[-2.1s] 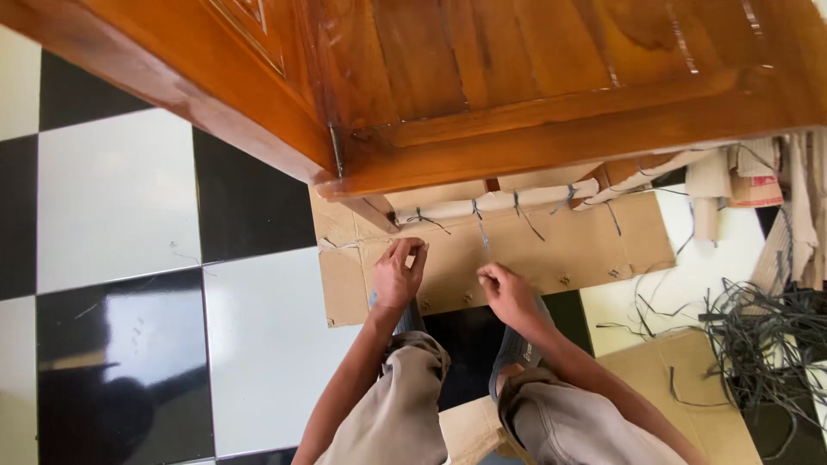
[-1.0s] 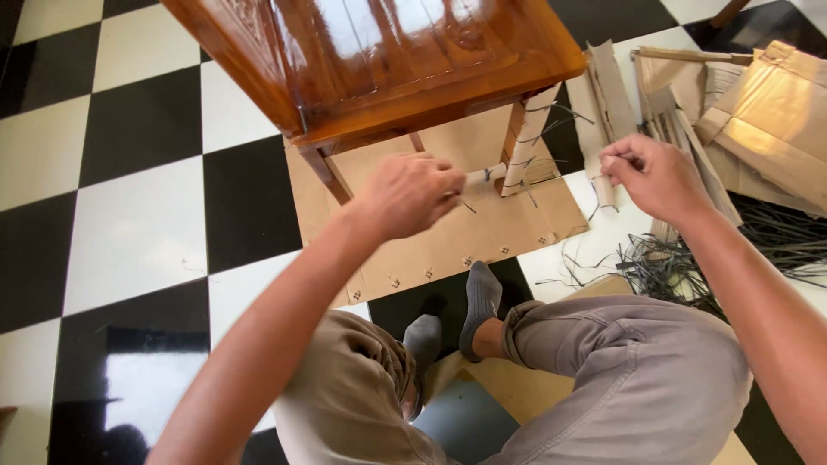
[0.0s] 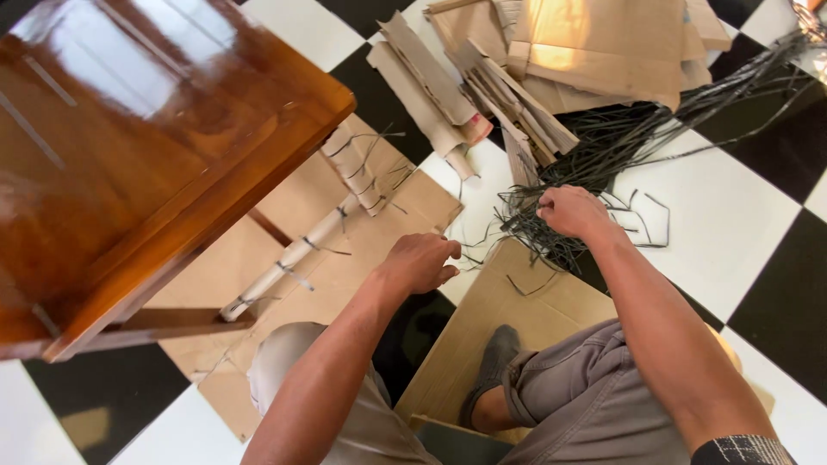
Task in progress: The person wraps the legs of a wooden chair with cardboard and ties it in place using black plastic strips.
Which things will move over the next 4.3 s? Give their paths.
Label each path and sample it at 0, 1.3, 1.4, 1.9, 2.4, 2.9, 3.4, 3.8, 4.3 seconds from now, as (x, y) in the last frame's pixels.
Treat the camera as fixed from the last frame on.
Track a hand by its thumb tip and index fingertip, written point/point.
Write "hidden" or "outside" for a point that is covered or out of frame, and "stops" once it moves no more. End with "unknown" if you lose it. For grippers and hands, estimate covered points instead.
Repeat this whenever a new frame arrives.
tangled bunch of short black plastic strips: (545, 222) (527, 219) (517, 215) (495, 237) (500, 228) (499, 270) stops
single black plastic strip: hidden hidden hidden hidden (487, 258) (461, 254) (407, 233) (362, 215) (273, 218)
left hand: (452, 270)/(452, 259) (429, 269)/(430, 258) (428, 269)/(428, 258) (421, 267)/(420, 255) (406, 265)/(406, 254) (396, 265)/(397, 252) (407, 238)/(410, 245) (348, 200)/(367, 219) (245, 223)/(273, 245)
right hand: (544, 209)/(543, 203) (530, 239)/(541, 232) (512, 240)/(520, 234) (491, 270)/(495, 264) (485, 258)/(486, 253) (462, 257)/(462, 255) (412, 197)/(406, 229) (376, 200)/(365, 214) (292, 210)/(304, 213)

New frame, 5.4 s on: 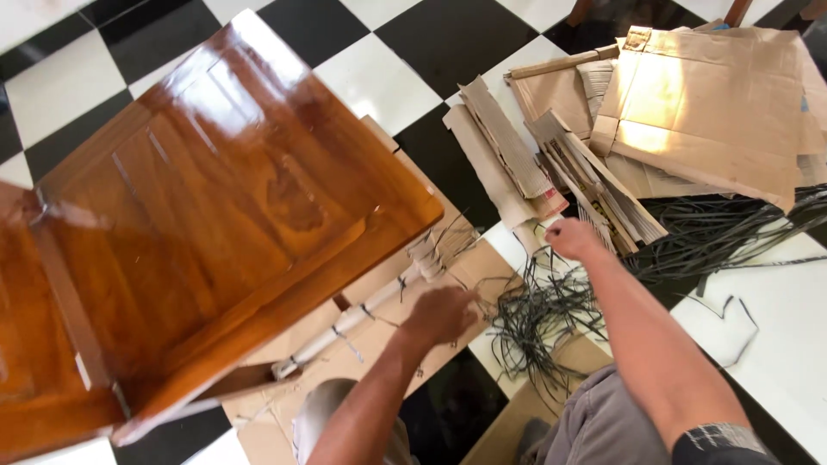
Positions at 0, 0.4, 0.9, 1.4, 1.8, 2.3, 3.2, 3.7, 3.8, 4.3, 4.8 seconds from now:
single black plastic strip: (543, 232) (522, 231) (531, 225) hidden hidden hidden hidden hidden hidden hidden (470, 301)
wide pale corrugated cardboard strip: (488, 165) (493, 154) (499, 151) (496, 148) (491, 151) (483, 153) (472, 151) (463, 237) (462, 256) (458, 281) (461, 278)
narrow folded cardboard strip: (527, 236) hidden hidden hidden hidden hidden (504, 217) (496, 289) (495, 301) (471, 331) (437, 338)
left hand: (472, 315)/(475, 304) (483, 313)/(483, 300) (469, 312)/(468, 295) (466, 304)/(463, 287) (463, 303)/(460, 288) (459, 303)/(458, 287) (453, 308)/(451, 294) (439, 317)/(438, 300) (437, 317)/(435, 299) (461, 309)/(451, 288) (442, 291)/(447, 272)
right hand: (549, 238)/(547, 238) (518, 231)/(535, 225) (528, 224)/(540, 218) (527, 221)/(528, 205) (513, 230)/(527, 209) (520, 225)/(527, 218) (506, 213)/(512, 213) (485, 284)/(503, 281) (484, 295)/(503, 298) (471, 333)/(490, 339) (480, 319)/(480, 301)

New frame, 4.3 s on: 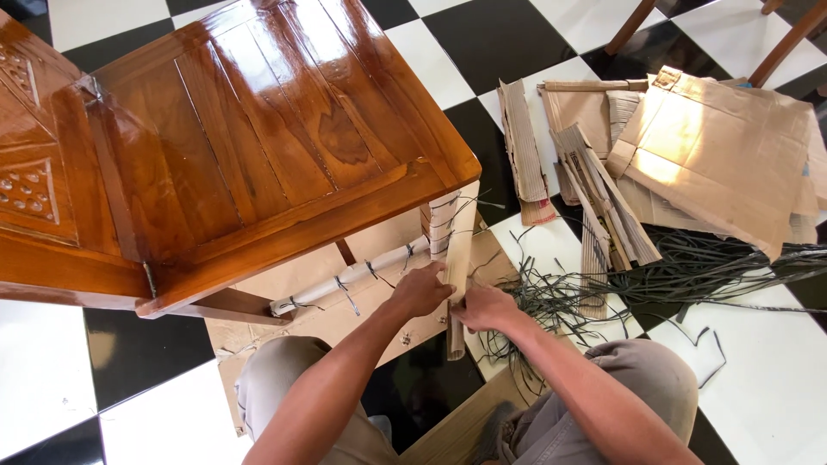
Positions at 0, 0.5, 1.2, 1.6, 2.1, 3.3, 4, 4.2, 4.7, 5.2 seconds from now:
single black plastic strip: hidden (461, 281) (477, 254) (453, 265) (430, 283) (258, 318) (245, 280) (236, 281) (237, 283) hidden
wide pale corrugated cardboard strip: (461, 243) (463, 241) (448, 257) (429, 257) (409, 260) (228, 343) (233, 309) (224, 298) (228, 299) (233, 297)
narrow folded cardboard strip: (456, 310) (418, 302) stops
left hand: (450, 289)/(444, 270) (437, 266)/(444, 251) (421, 247)/(445, 241) (414, 230)/(432, 231) (374, 239)/(378, 219) (182, 337)/(188, 326) (187, 300)/(191, 291) (187, 291)/(192, 281) (219, 307)/(203, 257) (228, 308)/(209, 266)
right hand: (454, 314)/(471, 326) (468, 298)/(470, 284) (462, 251)/(457, 217) (435, 277)/(437, 257) (427, 256)/(425, 238) (247, 329)/(251, 322) (243, 297)/(246, 289) (234, 293)/(242, 285) (229, 289)/(246, 280) (232, 294)/(255, 288)

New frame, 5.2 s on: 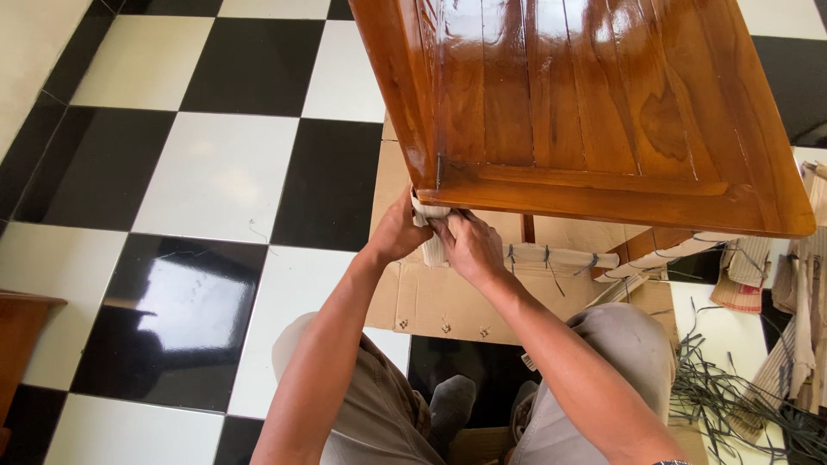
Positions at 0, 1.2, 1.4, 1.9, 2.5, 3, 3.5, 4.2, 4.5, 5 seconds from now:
glossy wooden chair: (571, 101) (571, 101) (571, 101) (571, 101) (571, 86) (562, 72) (565, 64) (549, 85) (546, 81) (551, 77)
large flat cardboard sheet: (522, 243) (522, 243) (522, 243) (522, 243) (522, 243) (519, 219) (527, 202) (512, 224) (513, 228) (505, 218)
single black plastic strip: hidden hidden hidden hidden (642, 220) (628, 196) (660, 151) (673, 166) hidden hidden
wide pale corrugated cardboard strip: (433, 226) (431, 231) (432, 229) (425, 208) (424, 208) (424, 197) (443, 193) (466, 248) (473, 247) (477, 239)
left hand: (429, 234)/(430, 188) (448, 221)/(441, 206) (449, 222)/(441, 203) (438, 197)/(433, 177) (435, 197)/(434, 178) (435, 184)/(434, 163) (460, 176)/(450, 161) (487, 231)/(465, 211) (509, 236)/(474, 210) (504, 230)/(482, 208)
right hand: (434, 223)/(447, 227) (607, 225)/(586, 234) (617, 220)/(591, 228) (600, 202)/(574, 207) (672, 202)/(630, 209) (664, 163)/(634, 181) (686, 117)/(664, 144) (715, 121)/(672, 144) (622, 165)/(603, 189) (601, 160)/(584, 185)

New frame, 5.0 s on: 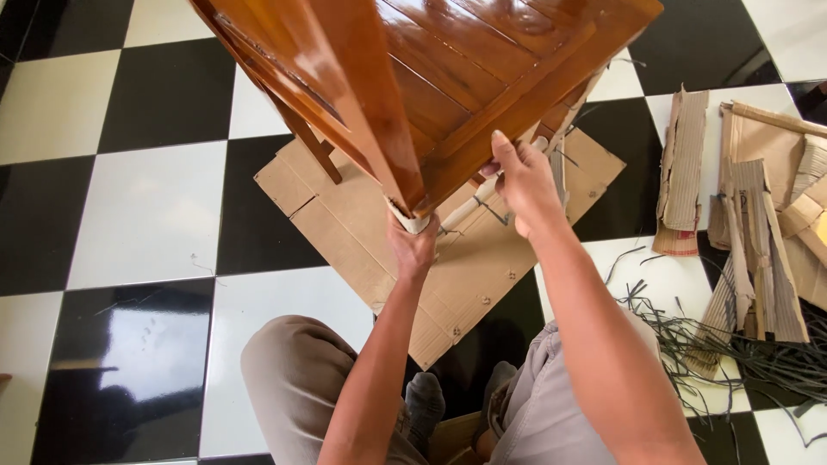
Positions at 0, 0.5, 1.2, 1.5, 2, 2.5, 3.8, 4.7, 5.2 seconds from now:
glossy wooden chair: (446, 65) (435, 60) (430, 54) (427, 57) (438, 71) stops
single black plastic strip: hidden hidden (437, 208) (438, 213) (452, 243) (442, 231) stops
wide pale corrugated cardboard strip: (416, 229) (419, 213) (420, 209) (423, 213) (442, 243) (438, 236) stops
left hand: (440, 216)/(416, 198) (450, 200)/(415, 185) (442, 215)/(421, 185) (444, 222)/(407, 181) (451, 266)/(437, 210) (423, 215)/(441, 205) (428, 232)/(424, 232) (430, 244)/(434, 242) (430, 240)/(436, 242)
right hand: (501, 134)/(493, 161) (497, 129)/(486, 154) (422, 215)/(437, 200) (433, 217)/(439, 211) (441, 245)/(451, 225) (433, 230)/(443, 228) (433, 231)/(452, 221) (435, 231)/(458, 229) (444, 235)/(457, 225)

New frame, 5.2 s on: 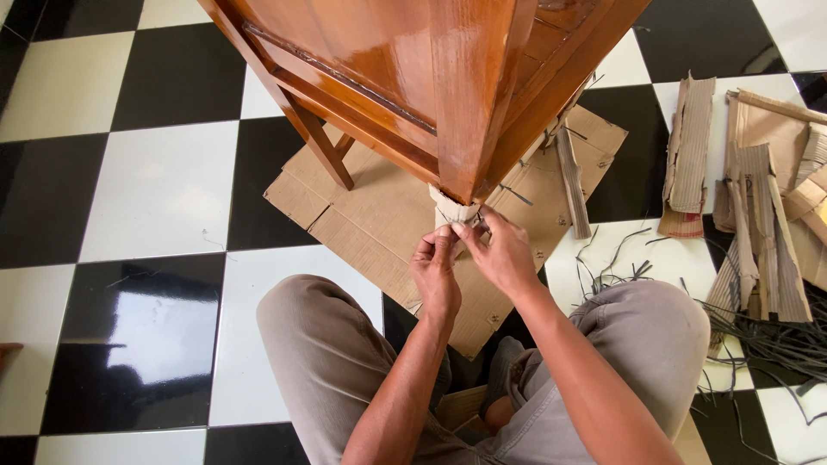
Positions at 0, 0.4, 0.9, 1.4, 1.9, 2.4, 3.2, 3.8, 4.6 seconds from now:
left hand: (444, 228)/(449, 230) (452, 229)/(453, 229) (458, 229)/(457, 230) (470, 238)/(467, 234) (470, 248)/(468, 243) (472, 255)/(470, 251) (457, 246)/(454, 234) (459, 237)/(459, 243) (462, 238)/(463, 244)
right hand: (458, 223)/(469, 215) (483, 228)/(473, 224) (474, 249)/(466, 238) (470, 263)/(466, 265) (493, 242)/(488, 236) (460, 238)/(460, 232) (475, 241)/(465, 234) (475, 251)/(469, 246) (474, 243)/(466, 236)

